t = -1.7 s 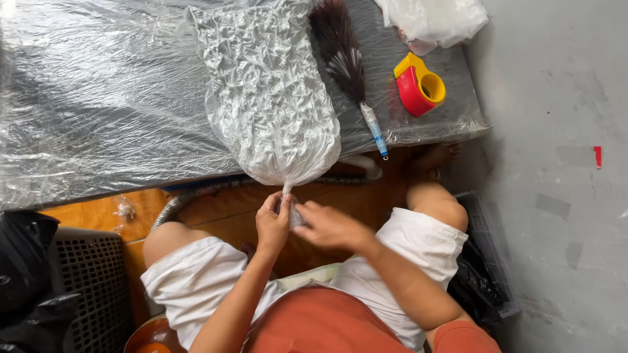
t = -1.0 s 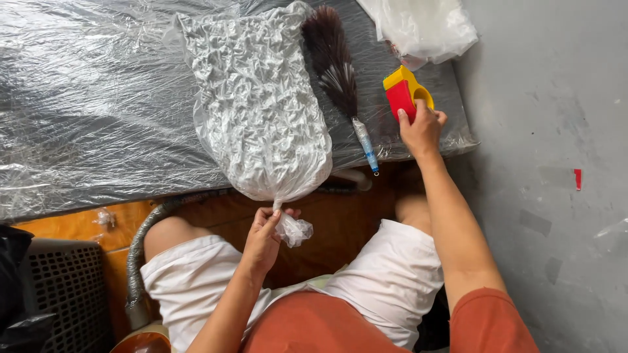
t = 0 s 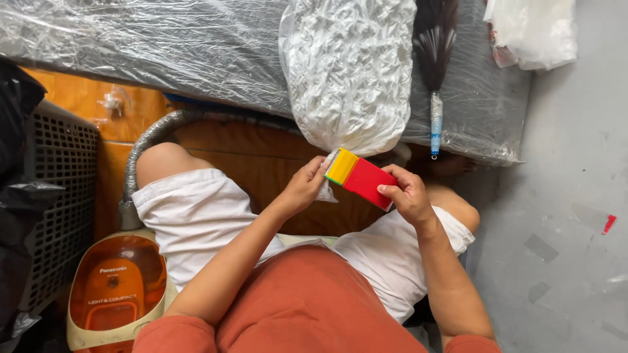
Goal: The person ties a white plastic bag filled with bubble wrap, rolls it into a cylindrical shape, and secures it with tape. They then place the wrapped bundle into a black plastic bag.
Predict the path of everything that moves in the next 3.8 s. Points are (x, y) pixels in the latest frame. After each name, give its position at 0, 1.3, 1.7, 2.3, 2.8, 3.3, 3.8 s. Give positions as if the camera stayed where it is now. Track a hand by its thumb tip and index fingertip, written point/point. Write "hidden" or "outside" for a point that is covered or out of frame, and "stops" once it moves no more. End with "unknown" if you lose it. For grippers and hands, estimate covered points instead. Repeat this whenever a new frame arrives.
red and yellow tape dispenser: (361, 179) (351, 185) (356, 183) (356, 183) (352, 184) (358, 195) (377, 213)
strip of clear tape: hidden hidden hidden hidden hidden (333, 165) (342, 177)
right hand: (377, 186)/(373, 179) (364, 198)/(368, 176) (374, 195)/(372, 174) (374, 195)/(371, 173) (365, 195)/(361, 181) (367, 204)/(369, 204) (384, 222)/(387, 222)

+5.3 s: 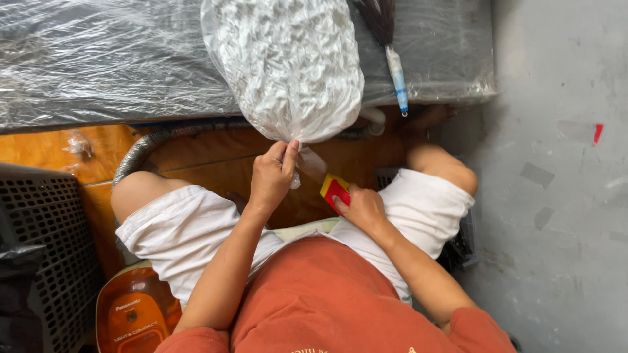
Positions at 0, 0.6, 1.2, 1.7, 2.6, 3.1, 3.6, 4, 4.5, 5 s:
white bundle in clear plastic bag: (282, 51) (283, 48) (285, 50) (285, 54) (284, 57) (286, 58) (284, 57) (289, 58) (286, 64) (294, 74)
red and yellow tape dispenser: (337, 192) (443, 74) (439, 47) stops
strip of clear tape: (312, 163) (318, 170) (318, 165) (311, 159) (276, 160) (264, 163) (276, 168) (285, 171) (299, 176) (322, 172)
left hand: (295, 144)/(294, 161) (293, 143)/(292, 164) (292, 142)/(295, 165) (291, 146)/(294, 170) (286, 152)/(300, 173) (290, 157)/(306, 176) (315, 163)/(321, 171) (304, 164)/(311, 162) (297, 174)/(305, 174) (308, 176)/(312, 178)
right hand: (335, 198)/(351, 197) (438, 92)/(452, 88) (356, 143)/(360, 134) (324, 160)/(319, 162) (300, 169)/(306, 170) (316, 172)/(337, 176) (252, 153)/(254, 151) (253, 164)/(259, 163) (305, 193)/(297, 197) (339, 176)/(335, 171)

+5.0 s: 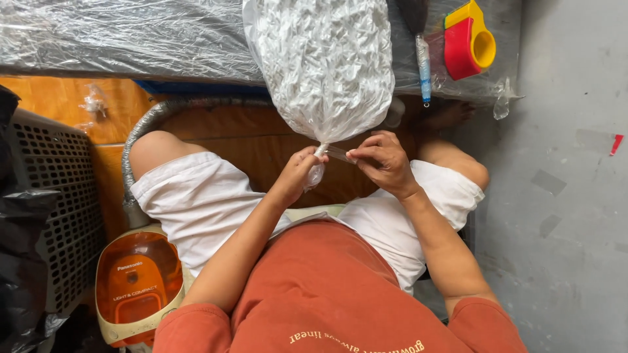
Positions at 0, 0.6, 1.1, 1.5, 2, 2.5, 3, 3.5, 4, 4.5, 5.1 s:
right hand: (354, 158)/(352, 152) (354, 161)/(354, 148) (347, 161)/(345, 158) (350, 156)/(348, 153) (351, 156)/(348, 155) (351, 159)/(350, 157) (356, 157)/(355, 147) (345, 160)/(347, 148) (356, 155)/(351, 147) (339, 164)/(339, 158) (346, 160)/(343, 170)

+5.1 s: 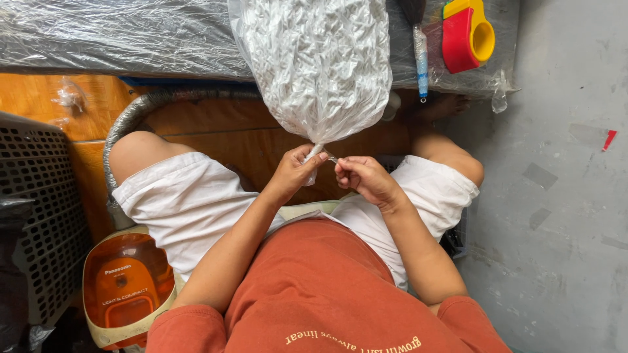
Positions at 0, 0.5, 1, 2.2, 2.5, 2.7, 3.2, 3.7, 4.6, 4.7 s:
white bundle in clear plastic bag: (313, 52) (313, 52) (312, 52) (314, 50) (313, 49) (313, 48) (312, 48) (313, 42) (321, 16) (323, 16)
left hand: (327, 155)/(323, 161) (326, 153)/(324, 159) (328, 153)/(326, 160) (314, 146)/(327, 160) (314, 142)/(326, 164) (313, 147)/(323, 161) (312, 150)/(320, 156) (310, 155)/(293, 145) (305, 139)/(316, 135) (308, 130)/(324, 124)
right hand: (340, 160)/(337, 170) (362, 152)/(346, 164) (343, 157)/(341, 161) (316, 147)/(305, 150) (304, 134)/(297, 130) (301, 136)/(295, 127) (324, 152)/(318, 139) (315, 147)/(316, 136) (345, 122)/(327, 135) (349, 120)/(329, 131)

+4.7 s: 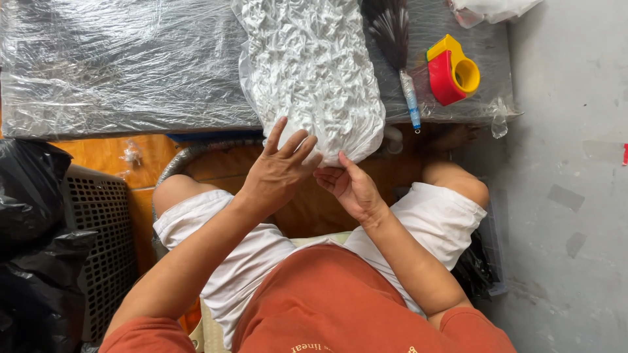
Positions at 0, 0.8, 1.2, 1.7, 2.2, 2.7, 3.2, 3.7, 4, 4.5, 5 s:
white bundle in clear plastic bag: (311, 75) (308, 60) (306, 51) (303, 35) (301, 32) (297, 29) (300, 30) (302, 28) (302, 30) (303, 55) (303, 36)
left hand: (306, 164)/(318, 158) (294, 136)/(311, 118) (301, 134)/(306, 96) (301, 90)/(294, 76) (298, 78)/(292, 81) (297, 56)/(278, 61) (306, 121)/(296, 53) (303, 109)/(285, 66) (305, 100)/(285, 61) (310, 129)/(289, 89) (308, 82)/(287, 70)
right hand: (345, 153)/(328, 164) (340, 142)/(324, 157) (325, 172)/(324, 151) (313, 119)/(305, 80) (303, 115)/(298, 53) (302, 109)/(297, 53) (307, 111)/(301, 55) (305, 99)/(313, 40) (323, 105)/(318, 44) (330, 127)/(322, 67) (327, 95)/(319, 38)

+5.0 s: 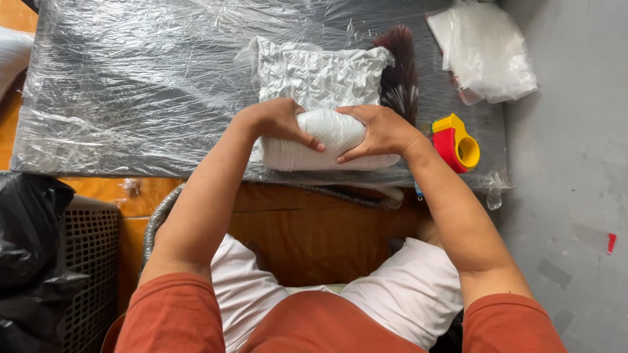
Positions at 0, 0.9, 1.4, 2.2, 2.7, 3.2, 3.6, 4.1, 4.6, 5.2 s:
white bundle in clear plastic bag: (324, 110) (324, 95) (321, 89) (326, 63) (326, 54) (323, 69) (324, 86) (334, 105) (332, 112) (332, 116)
left hand: (326, 156)/(304, 136) (345, 139)/(322, 81) (343, 124)/(314, 89) (350, 28)/(318, 11) (347, 7)/(312, 32) (348, 40)/(314, 37) (347, 120)/(319, 69) (331, 162)/(328, 98) (327, 164)/(323, 118) (326, 171)/(332, 117)
right hand: (340, 165)/(337, 111) (338, 124)/(330, 95) (332, 90)/(334, 67) (333, 26)/(333, 22) (329, 6)/(329, 27) (330, 21)/(333, 44) (337, 74)/(347, 66) (340, 121)/(352, 98) (331, 123)/(339, 73) (340, 113)/(350, 75)

